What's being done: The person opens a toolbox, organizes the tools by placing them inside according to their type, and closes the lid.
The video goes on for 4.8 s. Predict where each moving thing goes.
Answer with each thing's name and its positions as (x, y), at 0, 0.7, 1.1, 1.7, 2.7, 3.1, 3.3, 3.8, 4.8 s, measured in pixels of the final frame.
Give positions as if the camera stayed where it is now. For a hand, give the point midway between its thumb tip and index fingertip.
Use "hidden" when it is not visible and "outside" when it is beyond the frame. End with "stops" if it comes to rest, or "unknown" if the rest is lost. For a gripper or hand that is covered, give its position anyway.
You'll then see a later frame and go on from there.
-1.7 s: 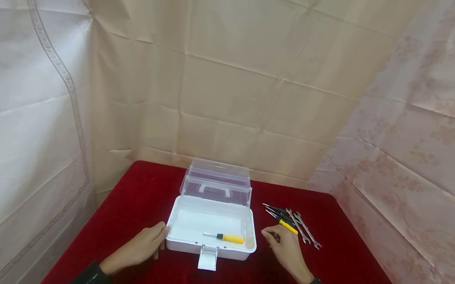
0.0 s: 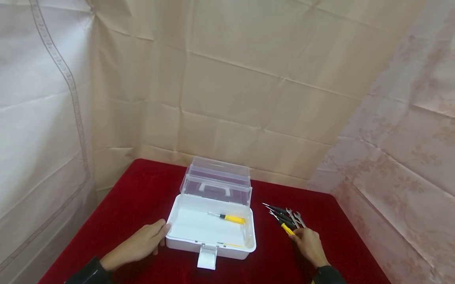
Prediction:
yellow-handled screwdriver: (284, 226) (284, 224) (285, 223) (285, 221) (284, 220) (283, 220) (283, 219) (280, 219) (274, 218)
right hand: (292, 237) (292, 235) (292, 233) (292, 232) (291, 231) (291, 230) (291, 230) (288, 230) (282, 230)

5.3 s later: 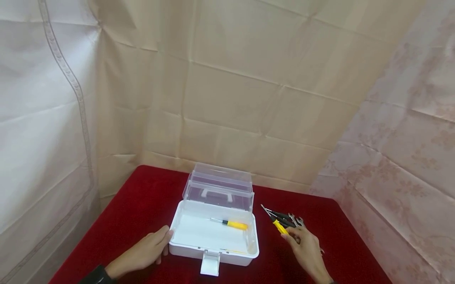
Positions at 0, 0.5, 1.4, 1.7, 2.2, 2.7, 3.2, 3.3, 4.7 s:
yellow-handled screwdriver: (275, 222) (273, 223) (264, 223) (256, 226) (240, 230) (230, 237) (228, 249) (228, 249) (229, 235)
larger silver wrench: (303, 225) (303, 225) (303, 225) (303, 225) (303, 225) (303, 225) (303, 225) (303, 225) (310, 237)
right hand: (284, 234) (281, 234) (274, 234) (265, 236) (251, 239) (244, 244) (241, 248) (241, 248) (315, 247)

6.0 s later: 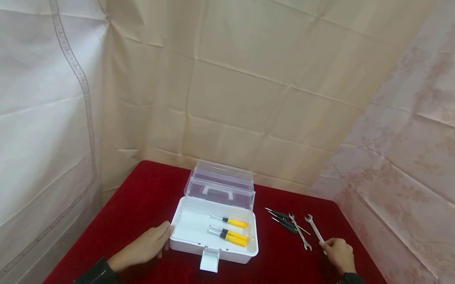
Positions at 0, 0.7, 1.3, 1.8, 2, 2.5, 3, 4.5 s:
larger silver wrench: (317, 233) (313, 231) (310, 229) (306, 225) (304, 224) (301, 222) (299, 221) (285, 220)
right hand: (322, 245) (319, 242) (315, 240) (312, 237) (311, 236) (307, 234) (305, 234) (293, 230)

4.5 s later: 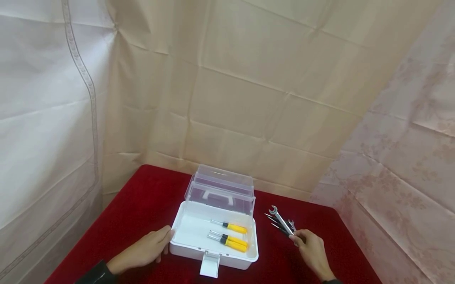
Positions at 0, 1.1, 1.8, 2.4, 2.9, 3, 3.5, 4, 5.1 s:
larger silver wrench: (285, 225) (273, 221) (265, 217) (254, 215) (245, 209) (244, 208) (236, 209) (226, 209) (225, 212)
smaller silver wrench: (294, 228) (294, 228) (294, 228) (294, 228) (294, 228) (294, 228) (294, 228) (294, 228) (298, 237)
right hand: (292, 236) (282, 233) (274, 228) (263, 223) (255, 216) (254, 215) (247, 213) (238, 214) (303, 241)

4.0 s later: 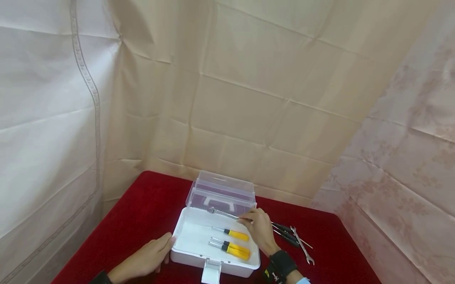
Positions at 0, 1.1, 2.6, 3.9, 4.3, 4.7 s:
smaller silver wrench: (302, 245) (299, 243) (310, 243) (299, 233) (298, 231) (294, 228)
right hand: (240, 220) (305, 248) (315, 255) (304, 244) (304, 243) (301, 239)

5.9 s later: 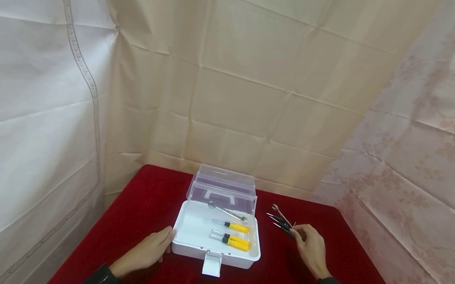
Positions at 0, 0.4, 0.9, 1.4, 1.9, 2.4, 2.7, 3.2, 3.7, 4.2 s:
smaller silver wrench: (286, 219) (282, 218) (275, 216) (270, 216) (264, 215) (258, 214) (254, 212) (248, 211) (243, 209) (236, 206)
right hand: (293, 231) (288, 228) (282, 226) (277, 225) (272, 223) (264, 220) (260, 217) (255, 215) (249, 212) (244, 209)

